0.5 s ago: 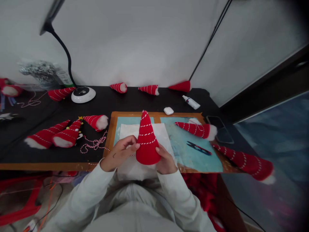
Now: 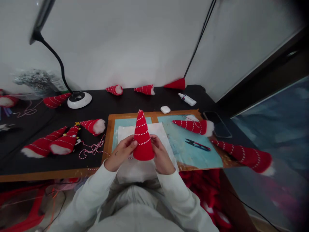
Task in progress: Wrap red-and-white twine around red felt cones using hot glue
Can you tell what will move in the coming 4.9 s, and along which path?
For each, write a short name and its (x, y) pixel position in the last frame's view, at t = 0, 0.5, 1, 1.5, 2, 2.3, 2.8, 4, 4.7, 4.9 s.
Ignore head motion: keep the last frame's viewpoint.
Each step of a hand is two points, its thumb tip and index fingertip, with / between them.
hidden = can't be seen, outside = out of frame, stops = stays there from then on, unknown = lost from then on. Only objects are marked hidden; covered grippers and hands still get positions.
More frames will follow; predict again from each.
red felt cone with twine spiral: (142, 139) (140, 138) (142, 141) (142, 141) (141, 138) (143, 140) (143, 138) (149, 139) (151, 143) (152, 144)
red-and-white twine: (133, 142) (130, 142) (129, 145) (130, 144) (129, 143) (126, 144) (130, 147) (131, 149) (129, 146) (131, 148)
left hand: (138, 141)/(141, 139) (135, 143)/(133, 144) (129, 144)/(126, 152) (130, 141)/(129, 145) (139, 143)/(133, 139) (134, 143)/(131, 141) (138, 145)/(132, 145) (140, 148)/(137, 148) (136, 145)/(136, 144) (140, 147)/(139, 147)
right hand: (148, 142)/(147, 138) (141, 149)/(142, 140) (148, 149)/(145, 139) (148, 149)/(143, 139) (138, 154)/(139, 140) (144, 152)/(143, 139) (148, 147)/(144, 140) (149, 149)/(143, 140) (150, 150)/(147, 139) (149, 150)/(144, 137)

